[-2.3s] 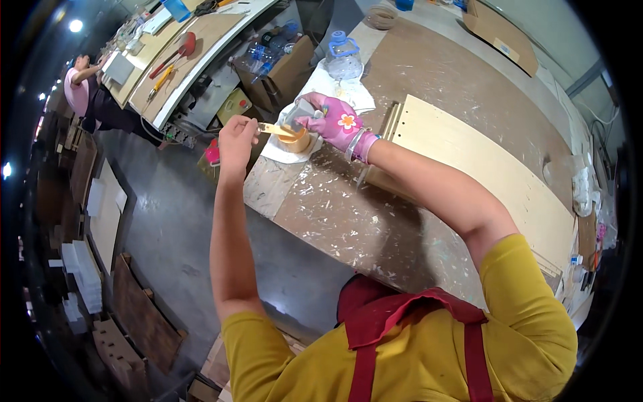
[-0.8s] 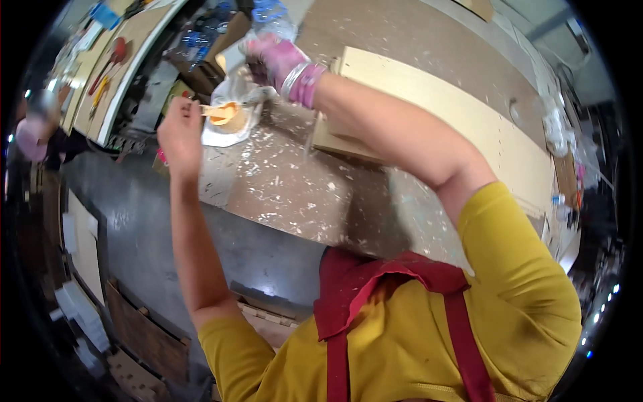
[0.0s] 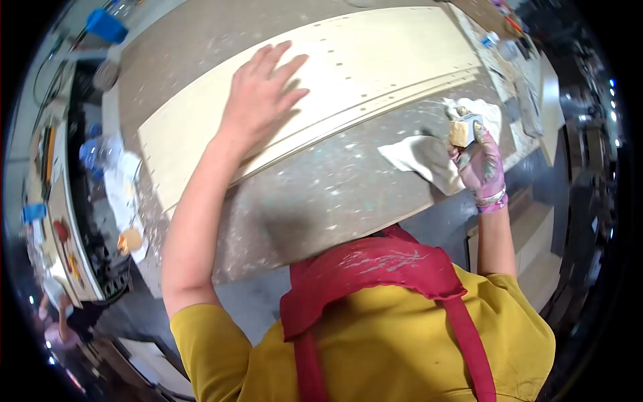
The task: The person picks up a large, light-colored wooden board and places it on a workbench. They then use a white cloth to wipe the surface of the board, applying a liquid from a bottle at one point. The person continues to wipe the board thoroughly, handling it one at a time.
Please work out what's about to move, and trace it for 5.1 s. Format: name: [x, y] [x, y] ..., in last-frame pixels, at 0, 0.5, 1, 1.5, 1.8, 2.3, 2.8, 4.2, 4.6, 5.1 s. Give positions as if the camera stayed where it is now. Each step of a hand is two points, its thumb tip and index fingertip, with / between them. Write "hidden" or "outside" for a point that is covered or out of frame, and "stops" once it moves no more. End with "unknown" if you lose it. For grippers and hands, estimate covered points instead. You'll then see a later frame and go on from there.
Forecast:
gray sponge block: [464, 131] [498, 133] [415, 110] [382, 119] [384, 119] [421, 102] [414, 112] [470, 85] [464, 85] [470, 81]
left hand: [298, 87]/[298, 58] [357, 57]/[349, 32] [362, 29]/[348, 10] [367, 27]/[353, 8] [367, 27]/[352, 7] [363, 26]/[349, 8] [360, 27]/[346, 10] [352, 29]/[342, 10] stops
right hand: [480, 126]/[464, 112] [501, 130]/[499, 116] [408, 122]/[421, 97] [377, 130]/[388, 106] [378, 125]/[391, 109] [410, 104]/[424, 99] [416, 108]/[430, 97] [466, 83]/[478, 81] [458, 86]/[469, 79] [458, 85]/[469, 76]

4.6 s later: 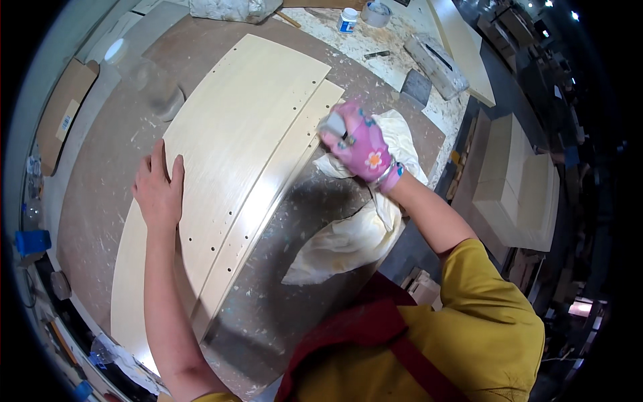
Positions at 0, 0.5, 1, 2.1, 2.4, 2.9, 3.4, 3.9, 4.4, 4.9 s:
gray sponge block: [333, 126] [336, 116] [337, 109] [360, 91] [332, 124] [321, 140] [338, 109] [260, 234] [261, 234] [300, 166]
right hand: [325, 135]/[336, 112] [324, 135]/[333, 109] [337, 110]/[349, 87] [348, 99]/[362, 80] [323, 136]/[331, 112] [321, 144]/[323, 121] [328, 123]/[340, 96] [261, 244]/[259, 219] [264, 240]/[262, 217] [293, 183]/[299, 156]

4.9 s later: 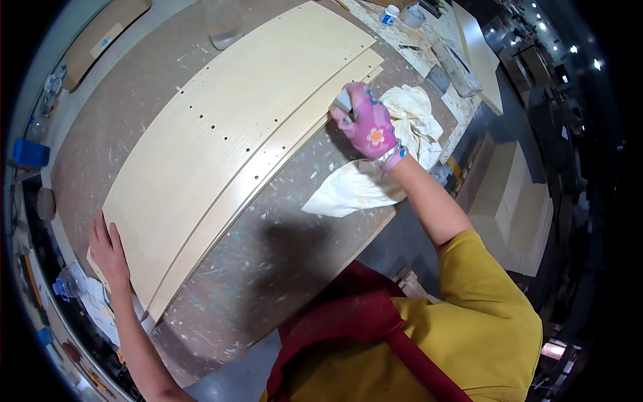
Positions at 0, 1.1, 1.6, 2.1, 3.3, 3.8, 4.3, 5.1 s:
gray sponge block: [343, 103] [256, 201] [269, 189] [250, 210] [220, 233] [200, 272] [180, 301] [154, 326]
right hand: [333, 117]/[343, 94] [264, 201]/[267, 175] [263, 203]/[268, 176] [246, 218]/[254, 189] [215, 247]/[221, 224] [201, 276]/[201, 254] [185, 314]/[172, 299] [163, 330]/[155, 316]

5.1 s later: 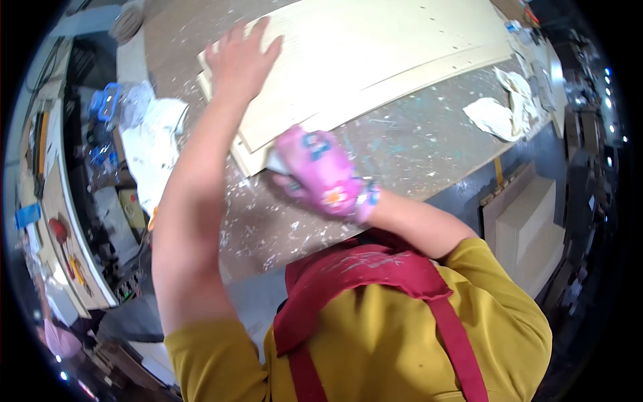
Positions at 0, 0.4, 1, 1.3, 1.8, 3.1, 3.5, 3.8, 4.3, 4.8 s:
gray sponge block: [276, 161] [364, 119] [284, 159] [340, 128] [387, 106] [439, 80] [428, 82] [429, 80] [426, 88] [290, 154]
right hand: [289, 169]/[291, 145] [350, 140]/[362, 112] [295, 168]/[293, 146] [352, 132]/[360, 108] [367, 127]/[376, 101] [431, 97]/[439, 88] [419, 104]/[425, 89] [428, 89]/[438, 73] [423, 88]/[438, 72] [297, 168]/[298, 143]

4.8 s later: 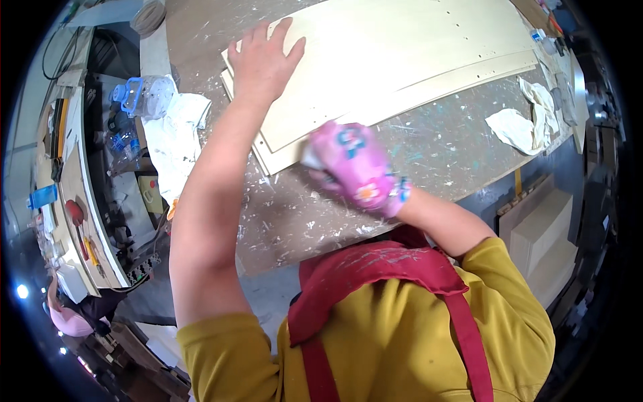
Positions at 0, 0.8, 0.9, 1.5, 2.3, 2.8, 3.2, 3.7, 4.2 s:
gray sponge block: [310, 156] [425, 102] [466, 89] [489, 81] [538, 64] [543, 64] [537, 64] [549, 74] [494, 117]
left hand: [299, 43]/[285, 20] [280, 48]/[272, 24] [278, 49]/[270, 25] [267, 54]/[259, 31] [273, 55]/[254, 36] [264, 58]/[247, 38] [259, 60]/[245, 39] [260, 59]/[254, 34] [281, 51]/[282, 27]
right hand: [316, 170]/[319, 145] [431, 108]/[440, 87] [457, 93]/[470, 77] [490, 83]/[499, 72] [534, 67]/[542, 64] [536, 66]/[543, 61] [534, 68]/[540, 59] [547, 74]/[554, 70] [505, 113]/[495, 93]

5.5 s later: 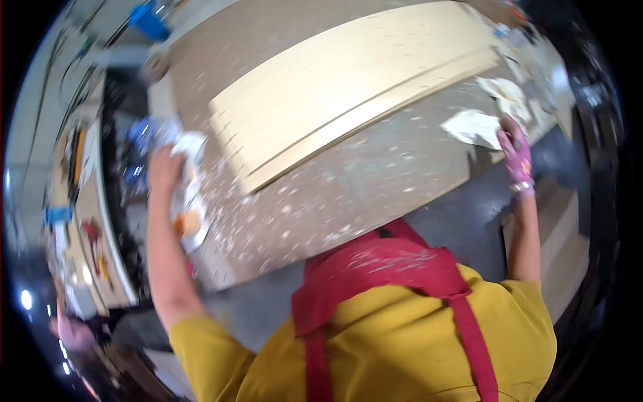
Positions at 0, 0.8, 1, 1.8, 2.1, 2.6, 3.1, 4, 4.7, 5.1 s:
white wiping cloth: [492, 119] [493, 74] [392, 69] [507, 85] [504, 107] [517, 126] [485, 87] [491, 10] [478, 28] [484, 24]
large light wooden board: [342, 78] [342, 78] [342, 78] [363, 58] [428, 98] [438, 133] [433, 123] [395, 145] [435, 146] [435, 146]
left hand: [180, 152]/[173, 144] [326, 43]/[306, 36] [323, 47]/[304, 38] [341, 31]/[323, 26] [443, 92]/[434, 75] [437, 162]/[428, 162] [414, 159]/[407, 148] [452, 138]/[443, 130] [388, 7]/[382, 7] outside
right hand: [498, 132]/[502, 115] [498, 87]/[497, 74] [408, 85]/[398, 67] [521, 80]/[514, 77] [517, 87]/[509, 80] [534, 111]/[528, 104] [508, 109]/[507, 90] [511, 20]/[507, 3] [495, 12]/[483, 10] [502, 9]/[492, 4]

